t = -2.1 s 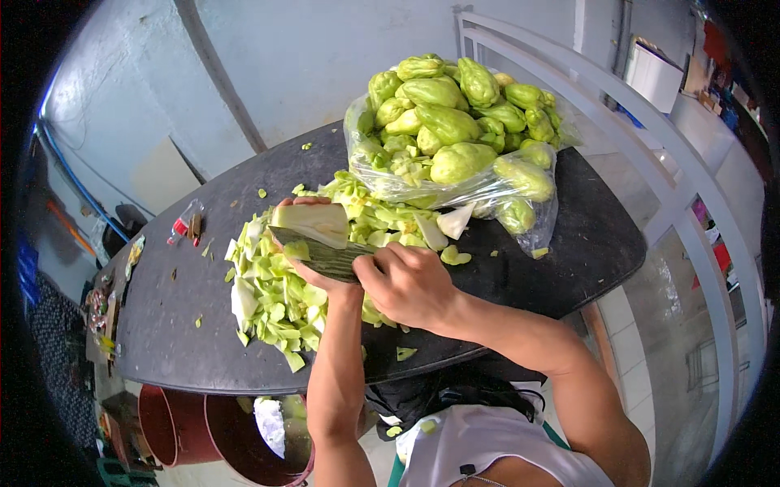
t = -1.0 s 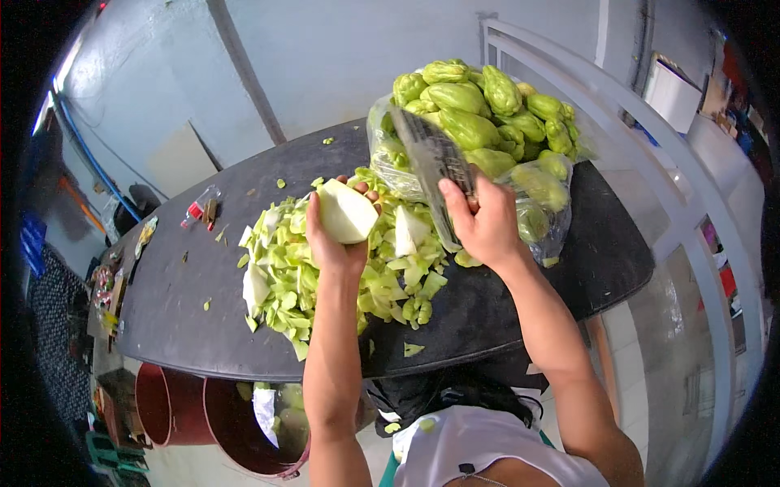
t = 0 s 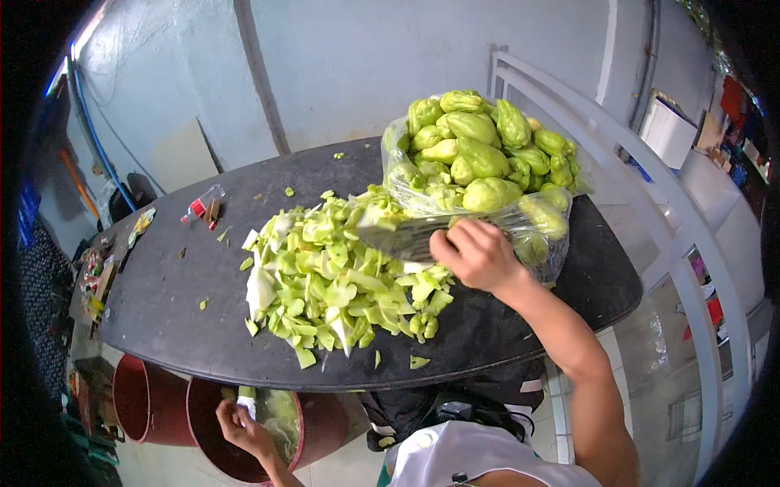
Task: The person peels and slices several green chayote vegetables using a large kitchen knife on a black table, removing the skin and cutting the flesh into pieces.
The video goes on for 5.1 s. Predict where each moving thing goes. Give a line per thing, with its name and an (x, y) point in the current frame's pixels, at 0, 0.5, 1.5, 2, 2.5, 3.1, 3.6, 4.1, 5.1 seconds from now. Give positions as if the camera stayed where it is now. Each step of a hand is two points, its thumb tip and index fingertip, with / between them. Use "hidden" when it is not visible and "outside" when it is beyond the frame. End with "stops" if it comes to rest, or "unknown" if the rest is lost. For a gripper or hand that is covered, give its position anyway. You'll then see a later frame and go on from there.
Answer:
large kitchen knife: (408, 239) (436, 250) (441, 221) (550, 132) (558, 145) (558, 147) (559, 147) (531, 156) (423, 191)
green chayote: hidden hidden hidden hidden hidden hidden hidden (403, 157) (367, 219)
left hand: (241, 406)/(240, 402) (374, 313)/(396, 254) (359, 282)/(357, 201) (425, 173)/(428, 156) (419, 195)/(407, 180) (423, 189)/(409, 172) (426, 192)/(409, 175) (395, 151)/(394, 146) (358, 242)/(354, 193)
right hand: (446, 244)/(446, 238) (446, 264)/(447, 261) (469, 225)/(468, 221) (553, 149)/(551, 155) (555, 159)/(555, 162) (557, 160)/(556, 165) (556, 160)/(554, 165) (526, 176)/(528, 180) (442, 220)/(448, 218)

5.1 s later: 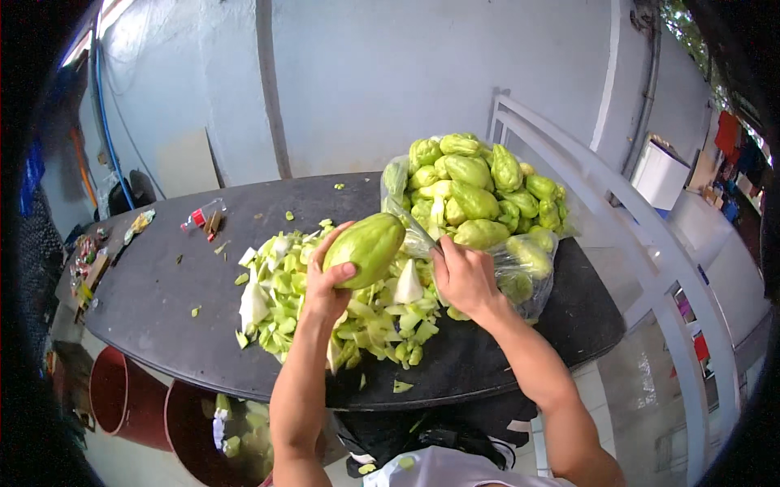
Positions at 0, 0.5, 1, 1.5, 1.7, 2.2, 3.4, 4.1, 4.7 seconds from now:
large kitchen knife: (417, 228) (423, 233) (413, 241) (393, 283) (384, 289) (416, 242) (392, 252) (406, 254) (390, 284)
green chayote: (364, 250) (362, 251) (320, 243) (374, 253) (370, 255) (350, 243) (375, 254) (366, 262) (368, 256)
left hand: (354, 269)/(354, 225) (353, 273)/(352, 225) (296, 224)/(317, 215) (375, 268)/(375, 248) (364, 265)/(369, 249) (346, 258)/(344, 228) (386, 283)/(358, 235) (337, 245)/(364, 238) (340, 248)/(371, 243)
right hand: (433, 255)/(439, 254) (439, 256)/(446, 252) (431, 267)/(438, 264) (425, 293)/(423, 288) (419, 292)/(419, 291) (441, 266)/(440, 261) (428, 271)/(426, 267) (435, 275)/(438, 265) (420, 291)/(419, 287)

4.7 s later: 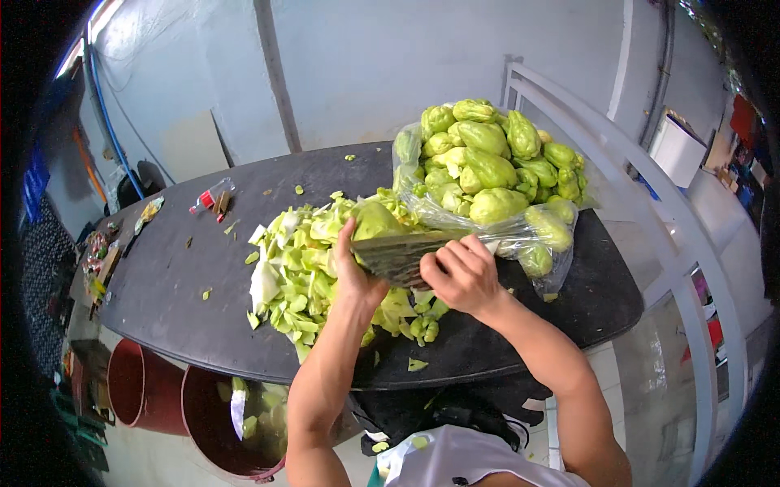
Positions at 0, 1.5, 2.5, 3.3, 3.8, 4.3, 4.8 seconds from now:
large kitchen knife: (400, 257) (406, 224) (414, 213) (389, 261) (399, 230) (403, 227) (413, 215)
green chayote: (375, 228) (375, 241) (366, 237) (354, 229) (362, 238) (366, 241) (372, 242)
left hand: (346, 221)/(378, 214) (341, 228)/(376, 216) (334, 224)/(368, 208) (317, 225)/(358, 208) (331, 225)/(358, 212) (337, 228)/(367, 213) (343, 230)/(381, 214)
right hand: (431, 264)/(431, 260) (443, 239)/(441, 235) (443, 238)/(441, 237) (428, 267)/(429, 263) (434, 245)/(433, 244) (435, 249)/(431, 244) (441, 242)/(440, 230)

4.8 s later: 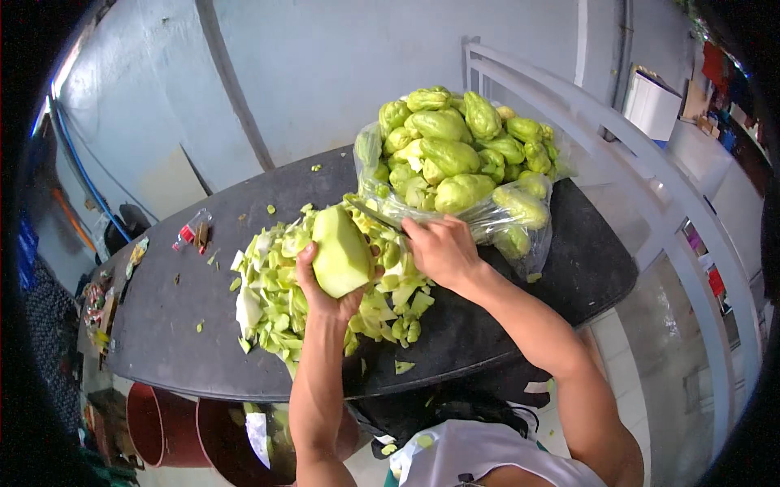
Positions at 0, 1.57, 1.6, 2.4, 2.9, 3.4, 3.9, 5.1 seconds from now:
large kitchen knife: (378, 217) (365, 229) (377, 220) (378, 212) (347, 273) (355, 264) (383, 212) (378, 210)
green chayote: (340, 251) (346, 257) (347, 252) (330, 247) (325, 240) (337, 237) (340, 252) (341, 246)
left hand: (308, 245)/(346, 222) (306, 244)/(339, 222) (309, 244)/(345, 221) (289, 239)/(318, 223) (290, 242)/(323, 225) (302, 244)/(328, 226) (309, 239)/(341, 221) (312, 240)/(343, 223)
right hand: (412, 239)/(408, 227) (405, 249)/(399, 245) (410, 242)/(405, 237) (407, 238)/(407, 237) (386, 274)/(388, 271) (397, 260)/(394, 258) (418, 232)/(413, 228) (414, 233)/(411, 233)

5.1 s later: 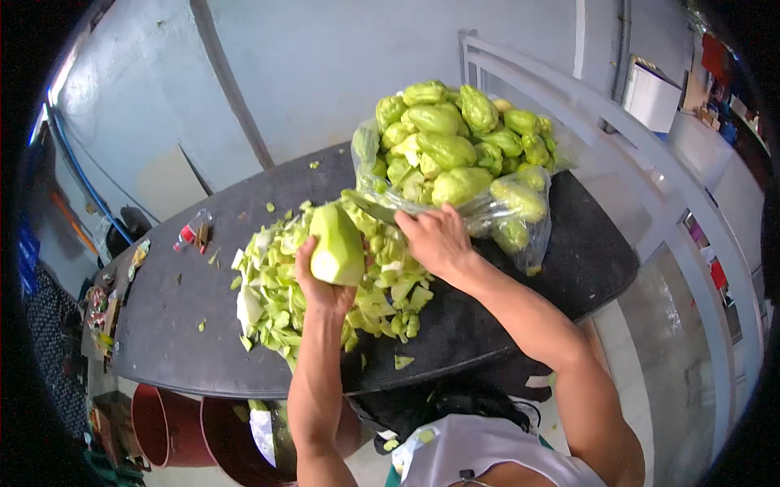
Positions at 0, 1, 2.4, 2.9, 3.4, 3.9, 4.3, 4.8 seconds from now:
large kitchen knife: (372, 208) (377, 214) (381, 211) (353, 265) (354, 258) (361, 240) (359, 227) (355, 251)
green chayote: (336, 245) (328, 249) (346, 249) (320, 243) (315, 249) (335, 252) (331, 251) (329, 251)
left hand: (307, 240)/(338, 221) (299, 241)/(334, 220) (309, 234)/(351, 214) (282, 242)/(318, 225) (289, 238)/(317, 222) (299, 239)/(332, 217) stops
right hand: (409, 229)/(406, 230) (414, 232)/(407, 227) (414, 232)/(407, 227) (387, 269)/(386, 265) (386, 259)/(384, 258) (397, 250)/(392, 246) (406, 243)/(398, 237) (395, 247)/(391, 247)

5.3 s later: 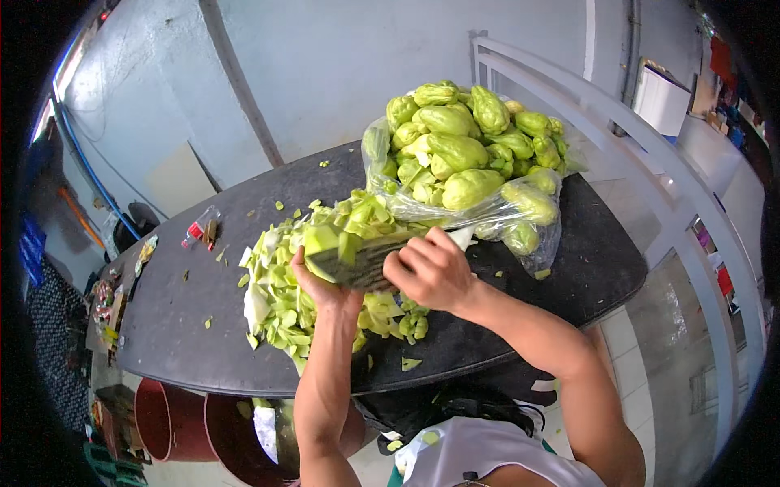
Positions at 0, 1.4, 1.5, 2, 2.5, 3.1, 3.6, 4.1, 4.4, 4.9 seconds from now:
large kitchen knife: (362, 263) (378, 232) (376, 238) (366, 262) (368, 238) (375, 227) (363, 264) (379, 224) (375, 229) (387, 208)
green chayote: (327, 246) (341, 251) (344, 255) (333, 242) (331, 246) (348, 252) (341, 240) (335, 248) (339, 244) (343, 248)
left hand: (297, 248)/(324, 225) (309, 241)/(343, 218) (313, 241)/(347, 218) (297, 239)/(328, 224) (302, 235)/(326, 222) (315, 238)/(347, 222) (304, 238)/(339, 223) (301, 242)/(335, 219) (298, 241)/(331, 219) (303, 242)/(350, 222)
right hand: (399, 264)/(400, 261) (413, 242)/(408, 240) (413, 242)/(407, 238) (402, 262)/(401, 259) (408, 247)/(406, 245) (417, 233)/(406, 227) (399, 266)/(402, 263) (415, 231)/(416, 233) (406, 242)/(407, 243) (424, 227)/(418, 223)

